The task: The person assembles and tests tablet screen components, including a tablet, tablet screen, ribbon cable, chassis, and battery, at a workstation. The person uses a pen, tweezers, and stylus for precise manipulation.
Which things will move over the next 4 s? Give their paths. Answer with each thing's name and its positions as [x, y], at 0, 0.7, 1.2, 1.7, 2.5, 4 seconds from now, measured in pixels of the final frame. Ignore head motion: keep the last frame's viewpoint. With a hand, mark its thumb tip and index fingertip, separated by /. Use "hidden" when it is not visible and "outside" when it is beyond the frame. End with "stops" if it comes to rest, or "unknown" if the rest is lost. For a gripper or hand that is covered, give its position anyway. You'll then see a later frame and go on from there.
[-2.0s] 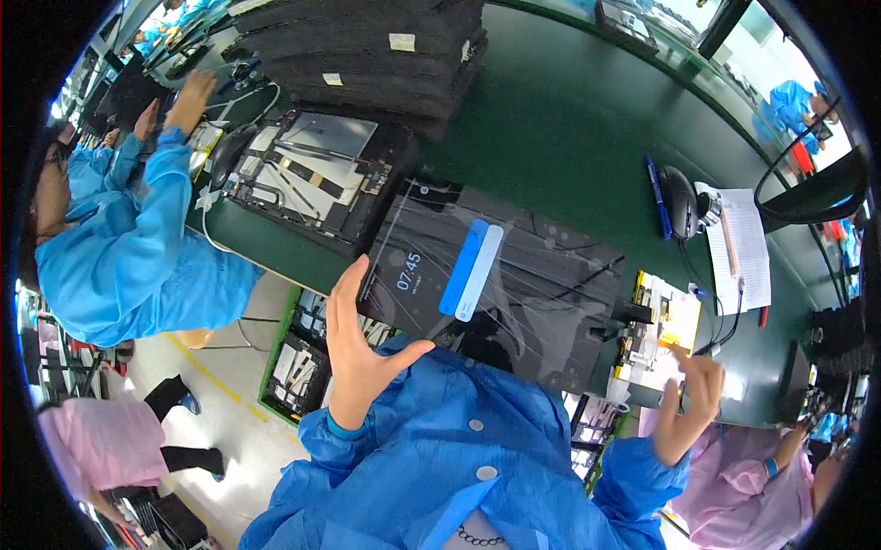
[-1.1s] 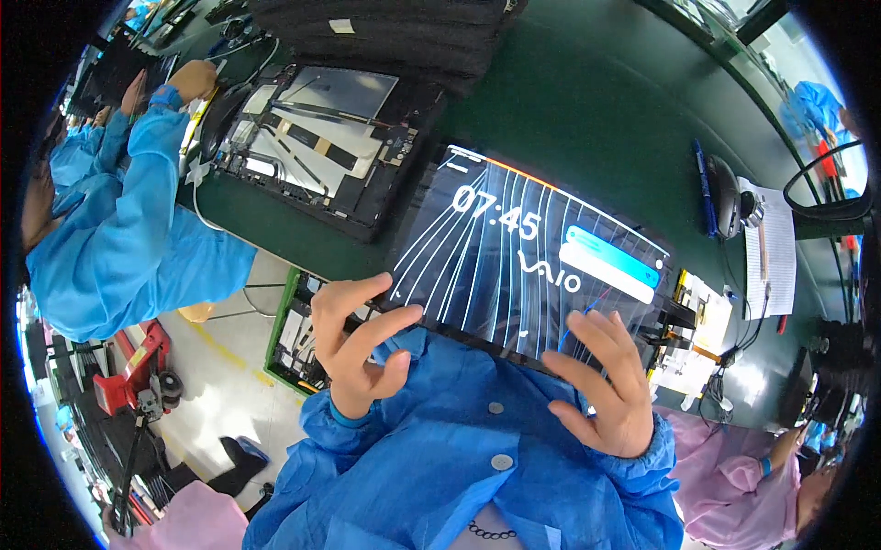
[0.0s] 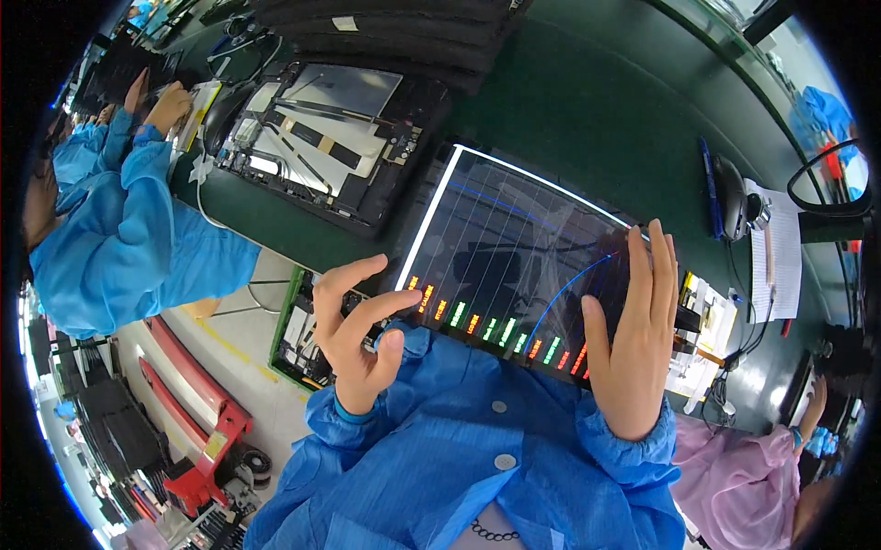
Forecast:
black touchscreen tablet: [530, 261] [546, 266] [562, 270] [614, 269] [499, 249] [541, 273]
clear protective film: [530, 261] [530, 261] [530, 261] hidden hidden [581, 322]
left hand: [401, 327]/[405, 292] [435, 165]/[441, 132] [448, 144]/[449, 153] [388, 140]/[398, 116] [387, 171]/[386, 133] [518, 441]/[547, 418]
right hand: [595, 300]/[640, 234] [622, 380]/[681, 312] [631, 338]/[685, 276] [595, 344]/[602, 342] [558, 355]/[568, 350] [627, 364]/[623, 363]

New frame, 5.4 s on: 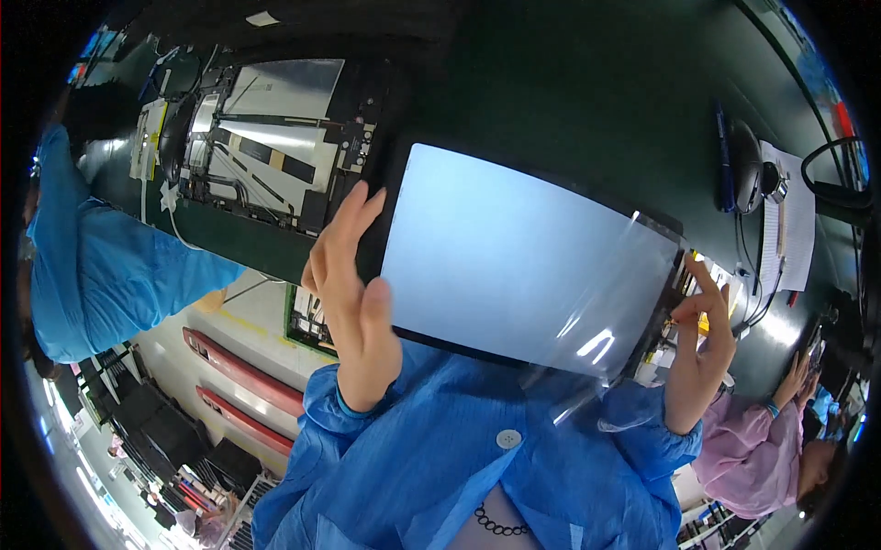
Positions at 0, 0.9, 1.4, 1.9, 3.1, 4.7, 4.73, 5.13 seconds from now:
black touchscreen tablet: [530, 261] [530, 261] [530, 261] [530, 261] [530, 261] [469, 259] stops
clear protective film: [613, 323] [527, 310] [419, 286] hidden hidden hidden hidden hidden
black cable with silver plug: [743, 324] [743, 324] [743, 324] [743, 324] [751, 369] [723, 366] stops
left hand: [377, 271]/[361, 196] [440, 322]/[463, 220] [402, 273]/[438, 235] [506, 290]/[514, 243] [423, 338]/[457, 335] [383, 248]/[353, 175] [387, 255]/[357, 179] [405, 267]/[354, 175]
right hand: [692, 318]/[680, 320] [644, 347]/[647, 340] [450, 454]/[436, 439] [725, 374]/[731, 359] [807, 378]/[805, 358] [638, 352]/[648, 356] stops

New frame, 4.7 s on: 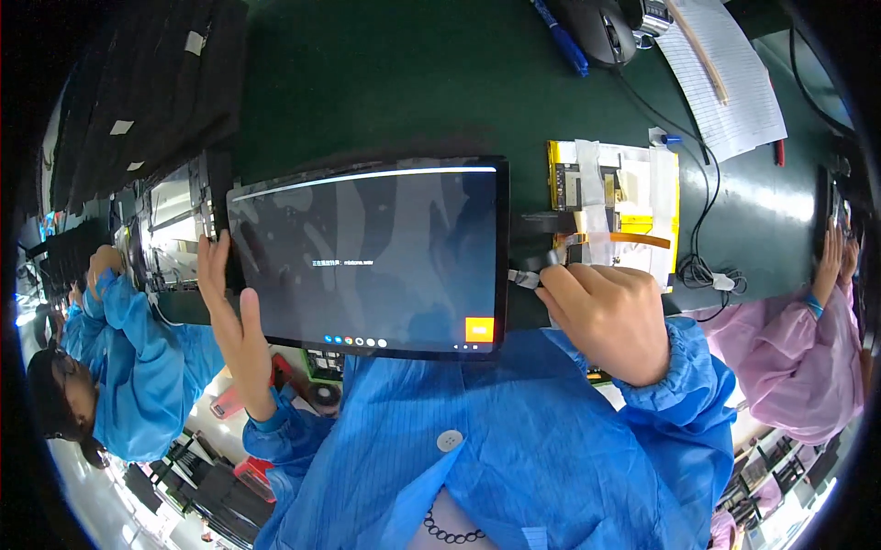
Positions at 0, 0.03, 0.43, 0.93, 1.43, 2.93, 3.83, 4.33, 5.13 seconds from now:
black cable with silver plug: [688, 272] [688, 272] [688, 273] [688, 269] [723, 293] [697, 284] [691, 275] [681, 288] [683, 293]
left hand: [244, 281]/[216, 238] [248, 285]/[220, 240] [263, 289]/[216, 238] [264, 304]/[229, 230] [264, 299]/[214, 245] [514, 295]/[458, 148] [302, 261]/[229, 194] [256, 275]/[223, 232] [257, 310]/[229, 243]
right hand: [552, 291]/[564, 293] [552, 291]/[564, 292] [554, 289]/[564, 289] [560, 293]/[558, 282] [573, 303]/[584, 282] [558, 300]/[567, 278] [553, 352]/[555, 324] [533, 313]/[552, 312] [539, 298]/[562, 293]

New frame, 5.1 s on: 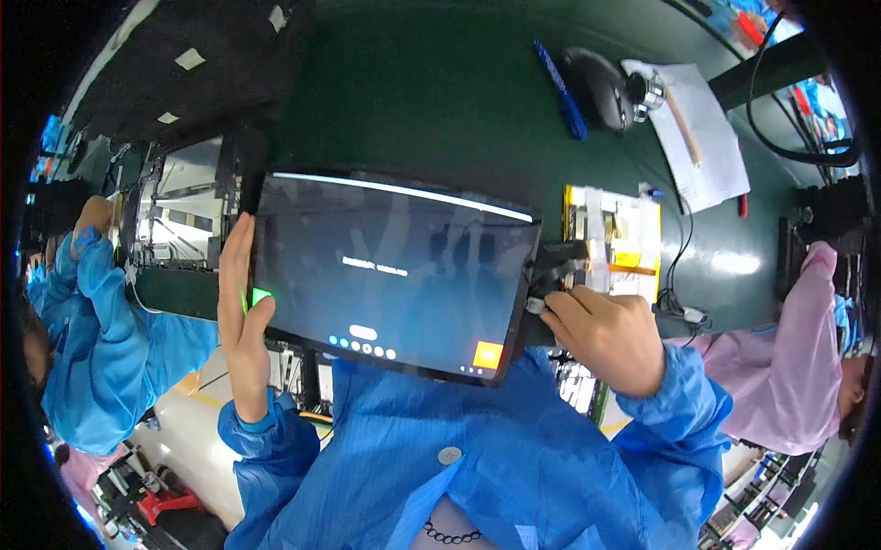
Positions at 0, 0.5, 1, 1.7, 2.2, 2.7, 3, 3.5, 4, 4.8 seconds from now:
black cable with silver plug: [672, 305] [595, 333] [595, 333] [595, 333] [577, 305] [675, 301] [675, 299] [686, 277] stops
left hand: [264, 299]/[249, 223] [259, 310]/[251, 244] [258, 306]/[255, 246] [258, 307]/[253, 248] [334, 315]/[280, 222] [500, 322]/[513, 200] [506, 323]/[514, 202] [371, 245]/[349, 143] [366, 375]/[397, 347] [232, 282]/[240, 194]
right hand: [546, 319]/[567, 315] [595, 100]/[603, 56] [598, 93]/[606, 51] [597, 90]/[599, 48] [579, 321]/[595, 300] [556, 323]/[562, 315] [560, 327]/[564, 321] [801, 218]/[786, 214] [573, 368]/[572, 332] [675, 370]/[676, 368]

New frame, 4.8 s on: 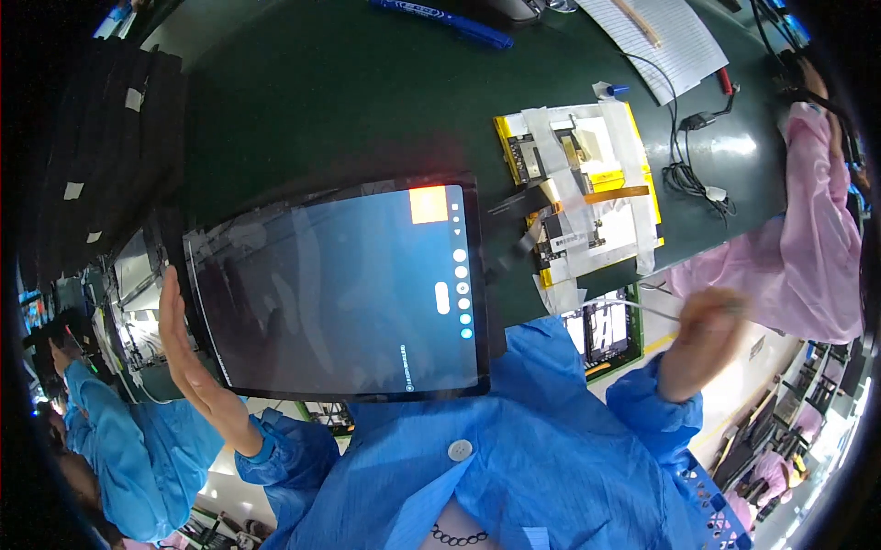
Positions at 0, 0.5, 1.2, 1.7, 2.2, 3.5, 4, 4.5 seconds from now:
black touchscreen tablet: [337, 291] [337, 302] [348, 316] [337, 314] [352, 311] [355, 301] stops
white USB charging cable: [658, 308] [502, 302] [508, 320] [506, 304] [504, 318] [507, 310] [509, 317] [513, 322]
left hand: [185, 374]/[171, 280] [192, 375]/[168, 275] [190, 398]/[181, 264] [462, 339]/[344, 177] [472, 327]/[414, 195] [233, 323]/[177, 257] [246, 360]/[187, 260] [244, 362]/[189, 260]
right hand: [700, 303]/[700, 298] [515, 317]/[546, 302] [521, 342]/[547, 317] [535, 312]/[530, 289] [541, 324]/[535, 308] [521, 322]/[528, 314] [524, 330]/[529, 315] [529, 335]/[533, 325]

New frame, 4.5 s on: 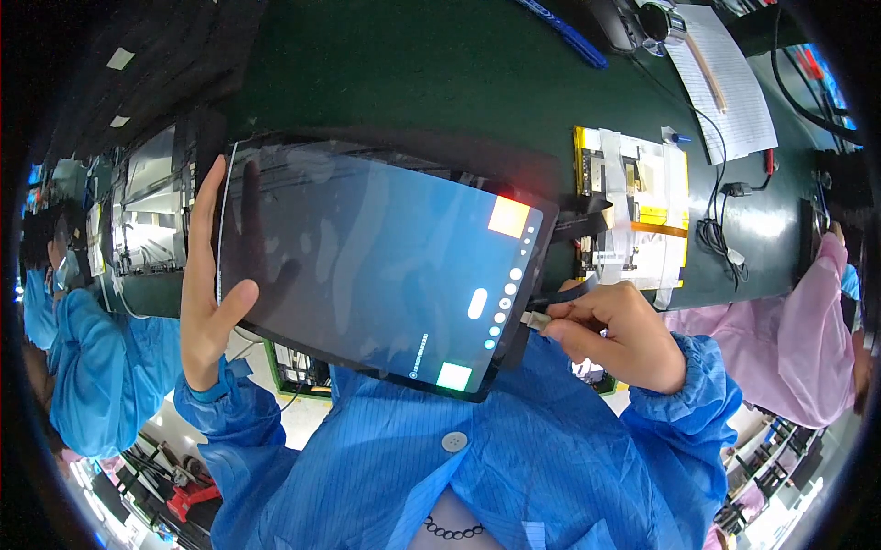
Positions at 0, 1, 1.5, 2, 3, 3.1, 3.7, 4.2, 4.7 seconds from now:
black touchscreen tablet: [385, 264] [367, 269] [368, 269] [365, 267] [373, 255] [375, 257] [376, 264] [374, 268] [347, 276]
white USB charging cable: [537, 320] [524, 315] [531, 311] [556, 381] [528, 306] [528, 305] [522, 323] [521, 320] [534, 312]
left hand: [257, 291]/[220, 169] [253, 289]/[216, 165] [505, 321]/[512, 164] [492, 318]/[499, 167] [255, 249]/[210, 160] [258, 257]/[210, 163] [261, 272]/[214, 165] [245, 282]/[222, 165] [514, 341]/[497, 164]
right hand: [550, 336]/[553, 328] [532, 337]/[541, 333] [545, 330]/[555, 311] [571, 377]/[573, 349] [536, 326]/[564, 329] [537, 327]/[563, 328] [533, 340]/[555, 336] [529, 336]/[553, 326] [535, 330]/[557, 325]

